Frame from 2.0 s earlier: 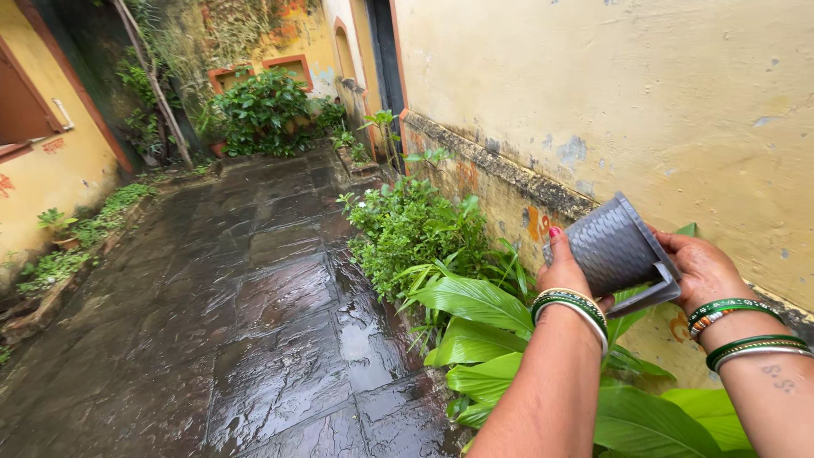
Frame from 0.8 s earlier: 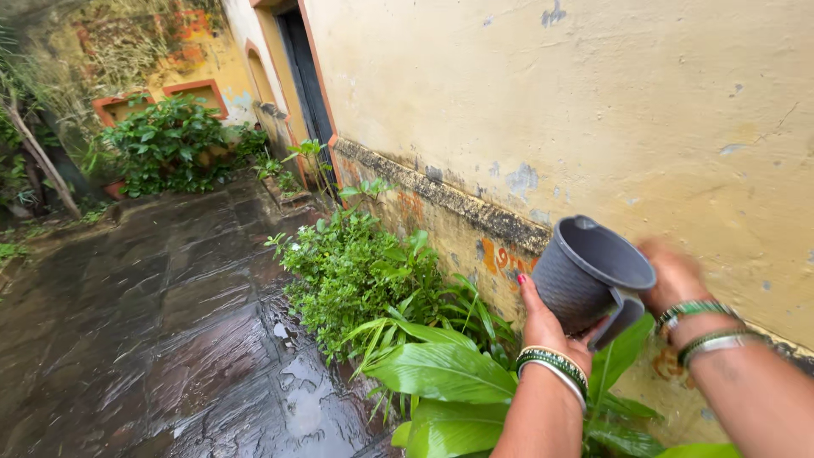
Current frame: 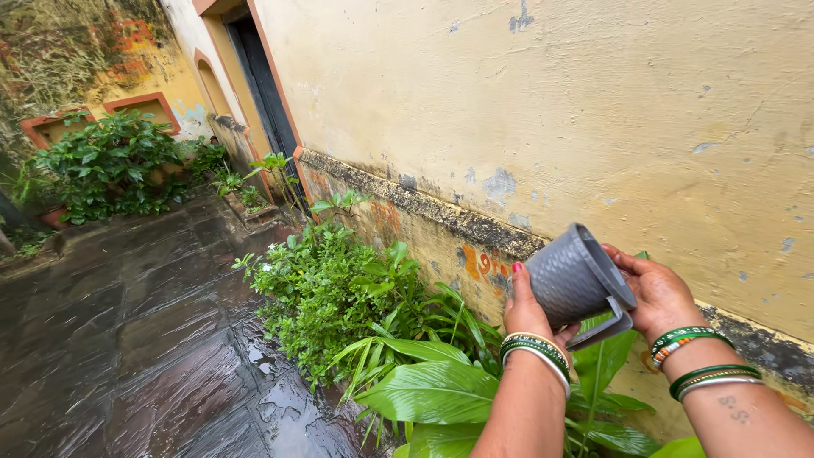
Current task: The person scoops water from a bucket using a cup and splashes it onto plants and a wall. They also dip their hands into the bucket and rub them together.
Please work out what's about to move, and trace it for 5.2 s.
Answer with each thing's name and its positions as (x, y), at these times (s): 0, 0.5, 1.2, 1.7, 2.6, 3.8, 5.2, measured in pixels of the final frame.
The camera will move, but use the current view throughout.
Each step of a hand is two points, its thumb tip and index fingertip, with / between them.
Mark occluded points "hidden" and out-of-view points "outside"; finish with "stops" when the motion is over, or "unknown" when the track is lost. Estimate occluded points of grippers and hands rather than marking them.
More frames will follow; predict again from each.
grey plastic mug: (576, 280) (578, 286) (527, 264) (520, 270) (570, 259) (589, 249) (503, 262)
left hand: (514, 267)/(530, 279) (530, 258)/(529, 285) (463, 275)/(505, 268) (457, 275)/(489, 271) (507, 255)/(528, 266) (521, 261)/(554, 256) (467, 236)/(458, 247)
right hand: (621, 253)/(604, 249) (621, 275)/(607, 275) (569, 199)/(557, 194) (565, 223)/(547, 224) (621, 253)/(610, 255) (671, 180)/(663, 166) (561, 263)/(548, 260)

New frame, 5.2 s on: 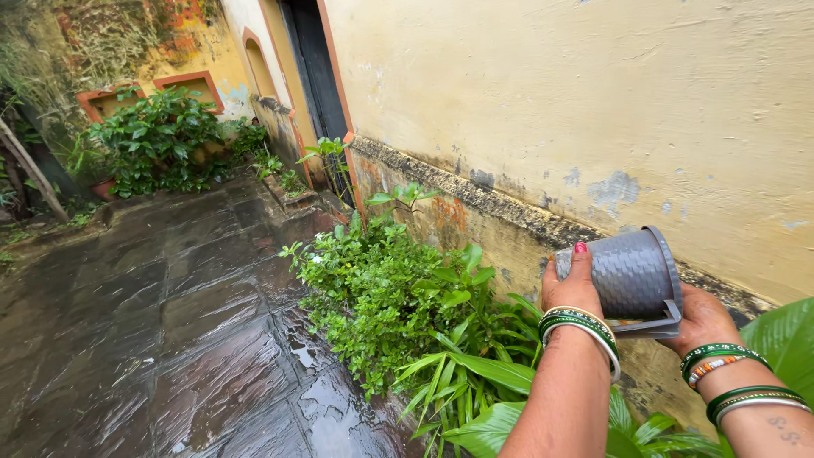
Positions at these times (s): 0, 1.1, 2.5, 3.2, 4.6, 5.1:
grey plastic mug: (623, 276) (518, 258) (488, 239) (473, 220) (501, 222) (449, 192)
left hand: (584, 244)/(560, 254) (459, 259)/(487, 256) (452, 220)/(442, 225) (423, 230)/(454, 229) (465, 199)/(462, 211) (398, 201)/(430, 202)
right hand: (662, 278)/(646, 274) (575, 203)/(555, 205) (543, 242)/(532, 240) (547, 146)/(543, 138) (550, 232)/(538, 229) (532, 156)/(525, 154)

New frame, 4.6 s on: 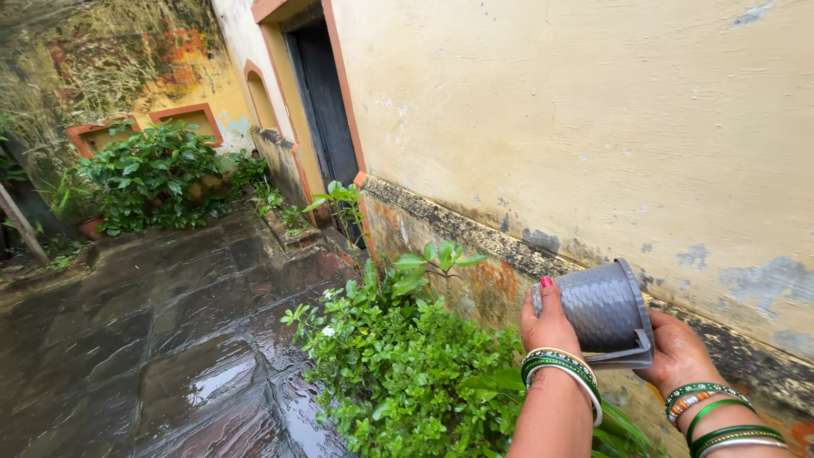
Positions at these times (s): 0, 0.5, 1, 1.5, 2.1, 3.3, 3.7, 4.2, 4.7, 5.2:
grey plastic mug: (596, 312) (522, 270) (469, 281) (502, 296) (522, 297) (468, 289) (449, 295) (447, 281) (447, 253) (411, 231)
left hand: (547, 280)/(534, 289) (455, 282)/(492, 279) (408, 298)/(442, 292) (443, 292)/(463, 290) (477, 268)/(462, 276) (410, 295)/(442, 289) (392, 283)/(410, 284) (407, 260)/(396, 264) (408, 229)/(394, 235) (357, 246)/(388, 238)
right hand: (639, 309)/(623, 305) (623, 219)/(612, 216) (511, 256)/(505, 245) (555, 267)/(541, 263) (568, 296)/(553, 292) (515, 246)/(500, 252) (503, 266)/(489, 264) (496, 273)/(481, 271) (498, 263)/(484, 257) (465, 198)/(460, 196)

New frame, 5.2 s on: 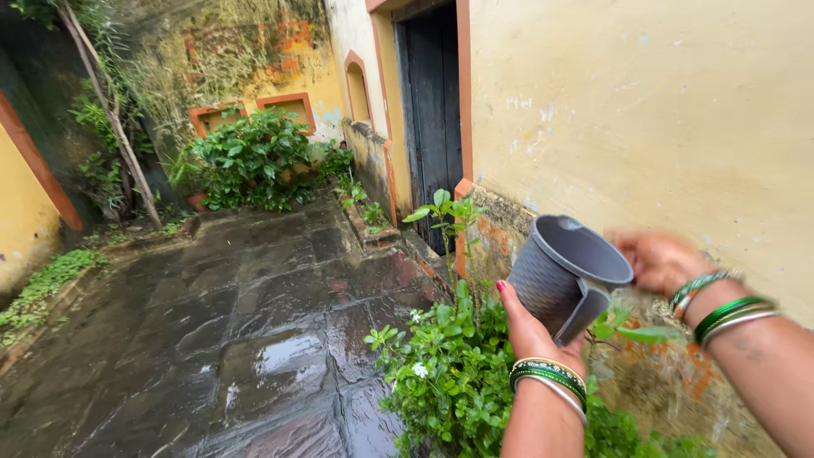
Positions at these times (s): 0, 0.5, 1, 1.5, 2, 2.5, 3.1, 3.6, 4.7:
grey plastic mug: (566, 274) (599, 285) (646, 298) (595, 256) (661, 294) (813, 368) outside hidden hidden
left hand: (495, 283)/(528, 275) (530, 286)/(552, 293) (619, 256)/(581, 256) (552, 241)/(532, 244) (587, 271)/(614, 281) (692, 333)/(739, 351) outside unknown
right hand: (624, 233)/(618, 230) (695, 294)/(681, 283) (689, 314)/(662, 297) (751, 287)/(760, 271) (761, 308)/(734, 298) outside outside unknown

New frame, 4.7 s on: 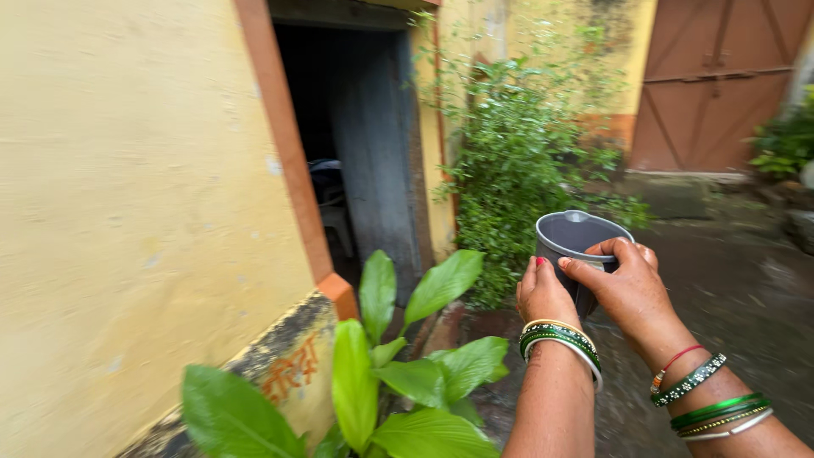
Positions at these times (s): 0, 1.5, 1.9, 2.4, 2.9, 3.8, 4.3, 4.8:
grey plastic mug: (580, 252) outside (805, 168) (766, 155) (741, 140) (716, 118) (700, 107) (681, 104)
left hand: (540, 258)/(538, 254) (772, 177)/(759, 184) (767, 161)/(756, 171) (736, 153)/(723, 161) (716, 138)/(703, 145) (696, 117)/(688, 123) (686, 107)/(677, 109) (668, 104)/(658, 107)
right hand: (568, 263)/(591, 258) (800, 188)/outside (790, 175)/(812, 176) (755, 165)/(774, 162) (734, 147)/(748, 145) (713, 123)/(721, 122) (699, 114)/(705, 112) (680, 108)/(685, 107)

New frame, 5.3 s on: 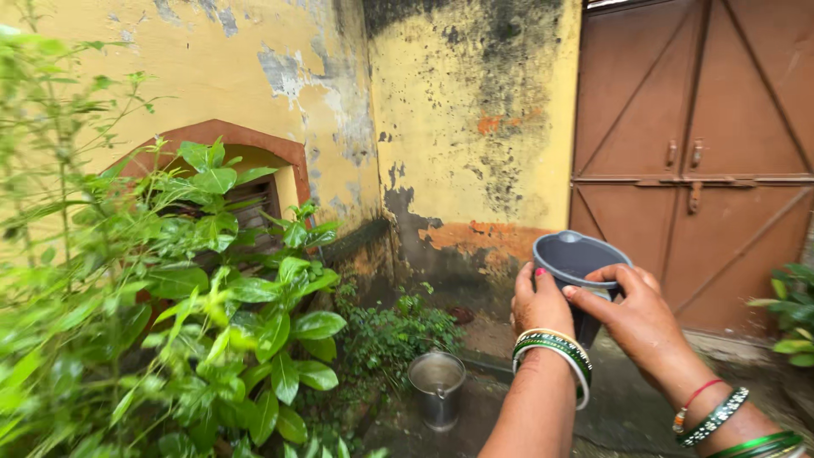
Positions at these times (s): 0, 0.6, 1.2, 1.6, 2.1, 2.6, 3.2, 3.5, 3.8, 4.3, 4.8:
grey plastic mug: (580, 274) (551, 233) (512, 216) (501, 204) (474, 202) (434, 219) (397, 300) (401, 332) (411, 368) (399, 418) (390, 421)
steel bucket: (436, 388) (436, 388) (436, 388) (436, 388) (436, 388) (436, 388) (436, 388) (436, 388) (436, 388) (436, 388) (398, 414)
left hand: (543, 268)/(529, 262) (526, 229)/(513, 233) (497, 212)/(481, 217) (486, 200)/(474, 204) (462, 198)/(450, 204) (423, 216)/(412, 220) (388, 306)/(378, 310) (393, 340)/(383, 345) (404, 374)/(392, 381) (403, 400)/(392, 406) (394, 399)/(387, 405)
right hand: (575, 293)/(592, 285) (550, 245)/(559, 240) (512, 229)/(521, 222) (499, 216)/(507, 211) (474, 213)/(480, 209) (434, 230)/(440, 227) (403, 312)/(406, 309) (409, 344)/(412, 343) (420, 381)/(423, 379) (444, 422)/(427, 416) (423, 404)/(420, 401)

